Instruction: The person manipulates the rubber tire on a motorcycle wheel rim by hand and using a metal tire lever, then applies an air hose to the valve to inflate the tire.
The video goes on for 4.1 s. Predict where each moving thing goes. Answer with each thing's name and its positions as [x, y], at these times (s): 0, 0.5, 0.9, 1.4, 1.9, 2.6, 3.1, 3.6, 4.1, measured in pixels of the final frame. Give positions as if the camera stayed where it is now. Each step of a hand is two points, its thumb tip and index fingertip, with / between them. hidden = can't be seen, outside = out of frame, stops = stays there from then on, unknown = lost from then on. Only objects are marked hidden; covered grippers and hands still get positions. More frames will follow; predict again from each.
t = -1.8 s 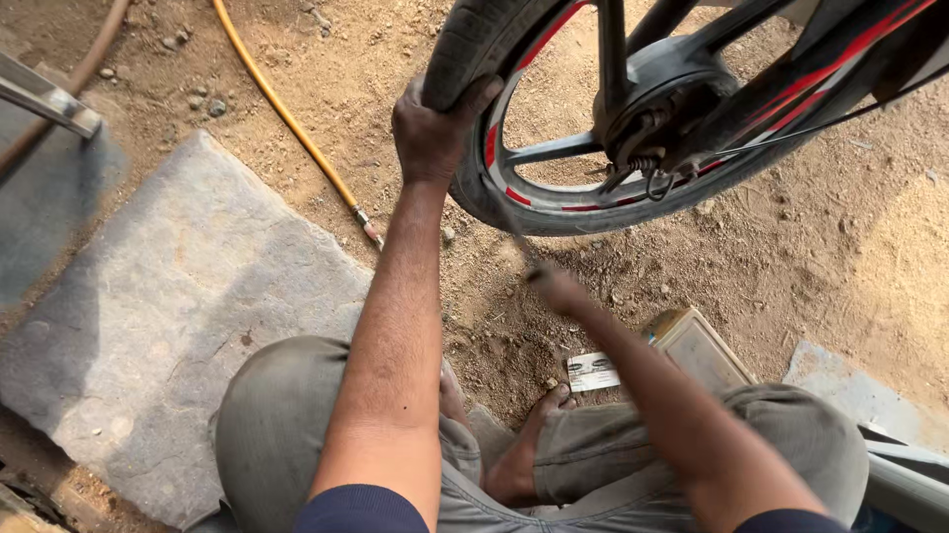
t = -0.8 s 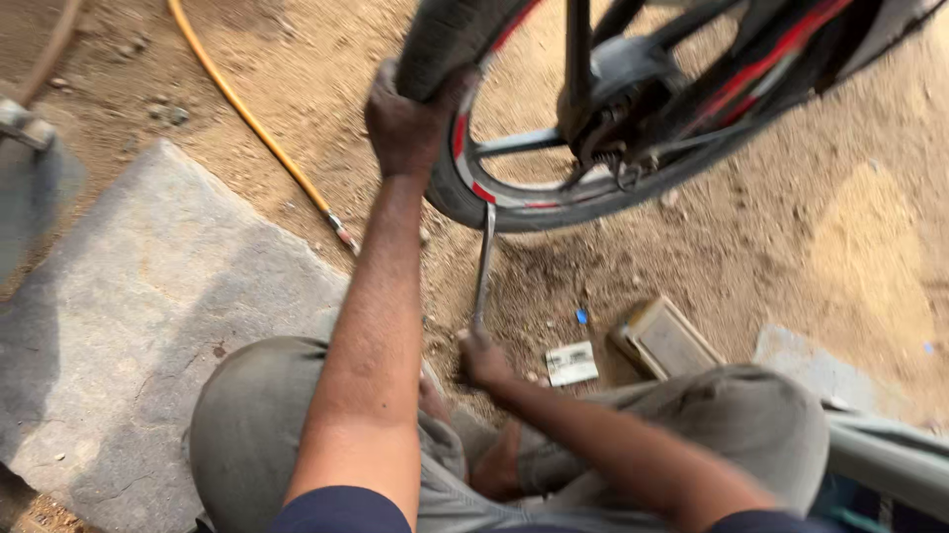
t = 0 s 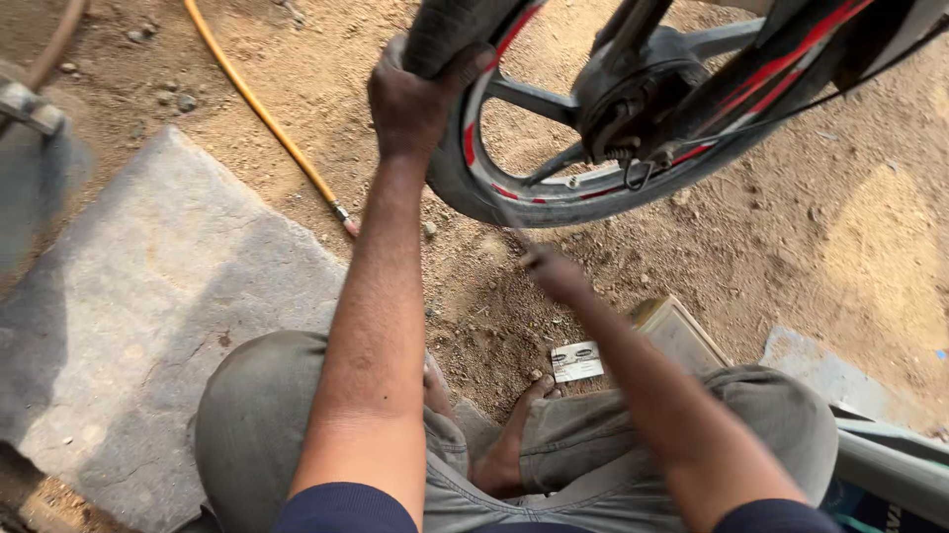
metal tire lever: [515, 232] [595, 189] [558, 252] [457, 269] [507, 245] [585, 193] [584, 197] [541, 268] [453, 268]
left hand: [481, 55]/[435, 50] [485, 68]/[441, 58] [486, 64]/[437, 50] [511, 44]/[435, 1] [476, 84]/[437, 70] [473, 92]/[437, 83] [474, 91]/[439, 84] [477, 84]/[433, 78] [499, 78]/[467, 50]
right hand: [531, 267]/[527, 261] [628, 199]/[647, 198] [589, 299]/[595, 306] [416, 321]/[418, 328] [511, 266]/[518, 272] [608, 221]/[628, 221] [609, 205]/[629, 196] [557, 312]/[569, 331] [416, 333]/[423, 325]

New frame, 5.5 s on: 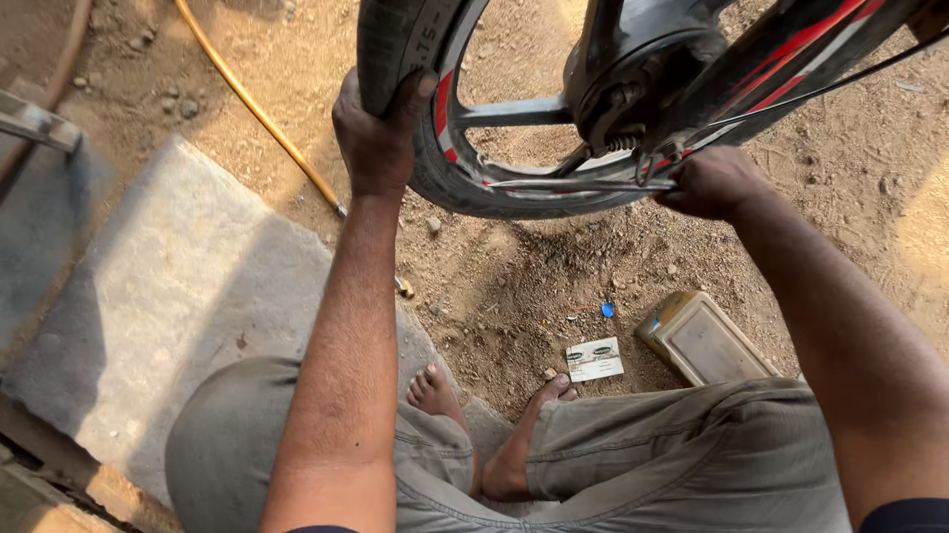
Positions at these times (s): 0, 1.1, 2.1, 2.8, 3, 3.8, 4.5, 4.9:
motorcycle wheel with black tire and red-striped rim: [578, 89] [544, 89] [550, 83] [573, 71] [566, 65] [561, 79] [543, 72] [567, 73]
metal tire lever: [593, 185] [457, 298] [554, 234] [569, 175] [541, 139] [496, 289] [492, 246] [490, 225]
left hand: [432, 86]/[402, 71] [387, 93]/[361, 82] [411, 23]/outside [418, 74]/[393, 65] [421, 74]/[399, 71] [406, 69]/[378, 60] outside outside
right hand: [654, 197]/[686, 197] [427, 359]/[436, 390] [573, 277]/[594, 284] [614, 189]/[668, 172] [603, 120]/[665, 93] [484, 349]/[495, 356] [361, 298]/[364, 290] [501, 292]/[512, 293]

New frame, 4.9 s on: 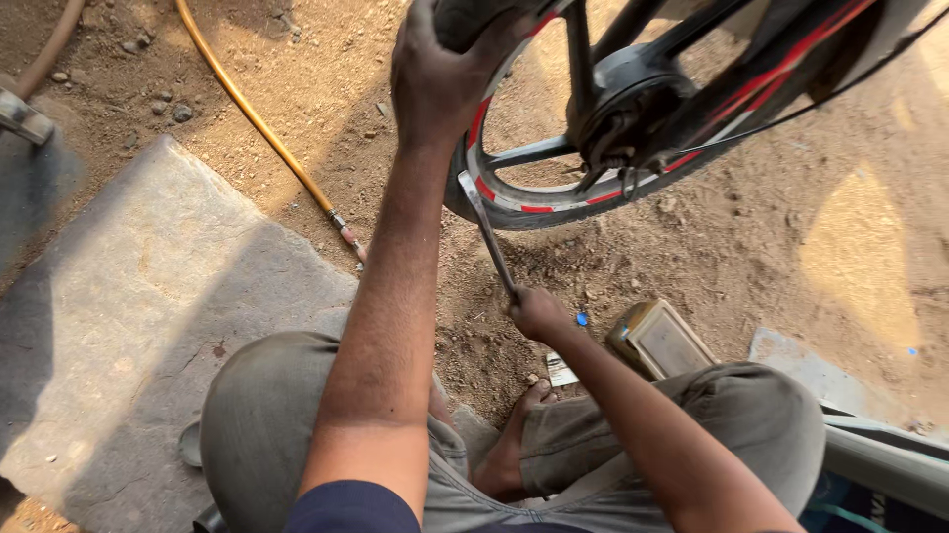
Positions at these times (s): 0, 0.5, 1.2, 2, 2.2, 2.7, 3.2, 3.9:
motorcycle wheel with black tire and red-striped rim: [601, 104] [616, 93] [600, 93] [596, 95] [599, 104] [611, 108] [615, 108] [592, 152]
metal tire lever: [491, 244] [571, 289] [543, 285] [566, 312] [565, 298] [567, 281] [598, 310] [632, 266]
left hand: [520, 35]/outside [494, 65]/[446, 55] [479, 86]/[436, 68] [481, 85]/[432, 70] [484, 89]/[437, 75] [496, 86]/[445, 73] [498, 108]/[445, 97] [562, 302]/[554, 227]
right hand: [501, 305]/[510, 307] [610, 346]/[607, 347] [571, 336]/[564, 312] [631, 389]/[632, 363] [615, 356]/[622, 344] [595, 318]/[600, 310] [620, 340]/[612, 345] [588, 291]/[598, 282]

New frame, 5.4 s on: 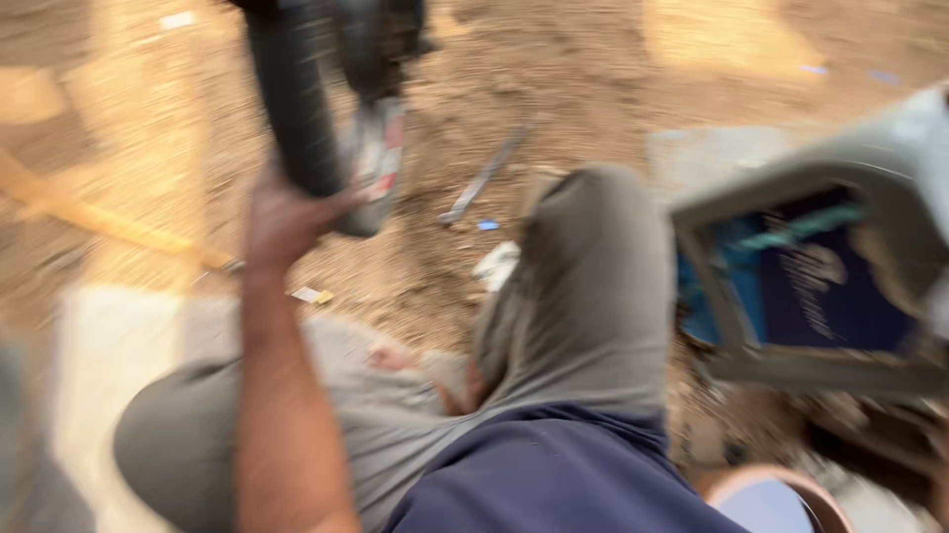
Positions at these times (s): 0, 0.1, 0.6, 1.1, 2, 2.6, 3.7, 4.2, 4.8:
motorcycle wheel with black tire and red-striped rim: [338, 104] [348, 108] [315, 132] [322, 183] [341, 179] [293, 140] [309, 152] [309, 155] [314, 172]
left hand: [366, 193]/[323, 149] [371, 194]/[325, 145] [262, 216]/[261, 206] [331, 194]/[340, 192] [353, 220]/[355, 201] [249, 190]/[262, 186] [295, 184]/[313, 192] stops
right hand: [836, 114]/[865, 110] [764, 61]/[787, 53] [380, 177]/[379, 177] [355, 196]/[360, 192] [324, 192]/[333, 175] [321, 184]/[331, 186] [328, 186]/[337, 185] [331, 188]/[337, 187] [335, 199]/[340, 199]

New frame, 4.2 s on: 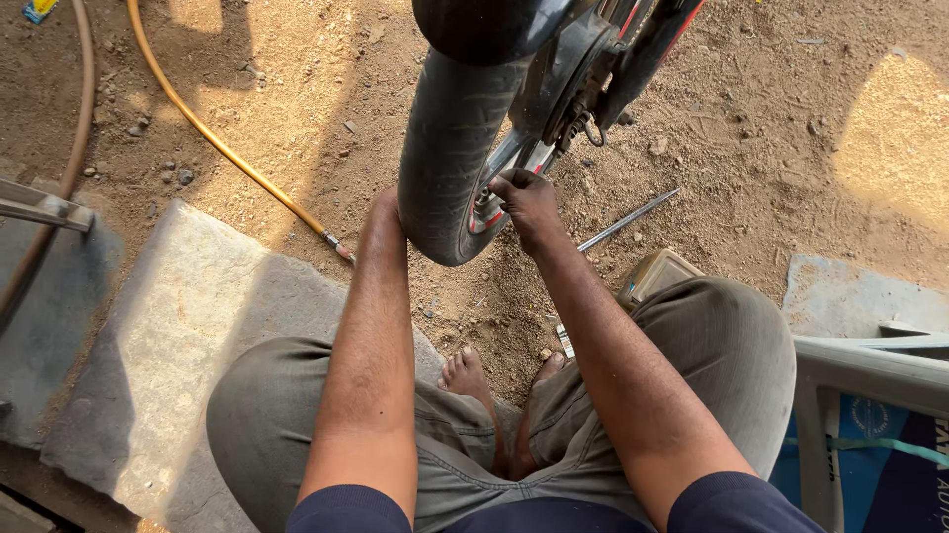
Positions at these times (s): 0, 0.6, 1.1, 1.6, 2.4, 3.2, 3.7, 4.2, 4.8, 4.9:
motorcycle wheel with black tire and red-striped rim: [477, 141] [475, 158] [475, 170] [471, 172] [437, 171] [444, 166] [449, 162] [423, 128] [430, 114] [431, 113]
left hand: [451, 163]/[463, 176] [453, 167]/[466, 181] [452, 168]/[465, 185] [447, 156]/[462, 176] [368, 83]/[387, 73] unknown
right hand: [491, 183]/[494, 182] [488, 193]/[490, 193] [499, 192]/[496, 194] [533, 196]/[524, 200] [527, 224]/[529, 220] [619, 238]/[619, 236] [584, 222]/[587, 230] [581, 237]/[586, 245] [584, 235]/[591, 245] [588, 230]/[593, 238]

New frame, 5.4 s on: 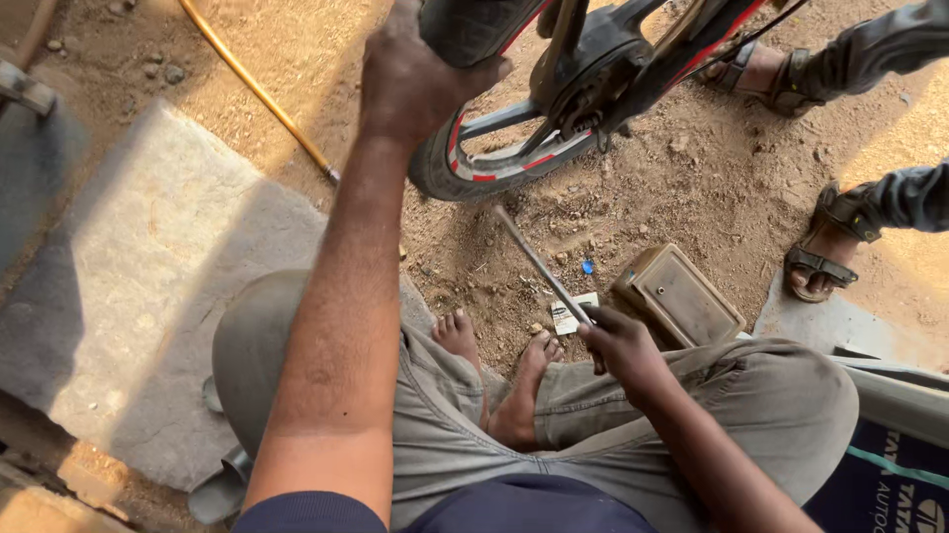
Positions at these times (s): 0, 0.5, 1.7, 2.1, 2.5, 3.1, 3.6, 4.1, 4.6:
motorcycle wheel with black tire and red-striped rim: [519, 96] [515, 97] [517, 92] [535, 108] [515, 130] [516, 128] [516, 127] [524, 88] [527, 77]
metal tire lever: [550, 280] [520, 269] [547, 251] [559, 245] [549, 271] [485, 281] [489, 290] stops
left hand: [507, 69]/outside [496, 48]/[436, 8] [500, 38]/[445, 14] [512, 40]/[438, 5] [503, 43]/[453, 39] unknown
right hand: [586, 324]/[585, 318] [560, 320]/[565, 297] [586, 295]/[590, 274] [584, 275]/[586, 260] [582, 296]/[587, 284] [537, 291]/[543, 290] [536, 277]/[544, 273] [501, 156]/[504, 151] [490, 138]/[498, 133]

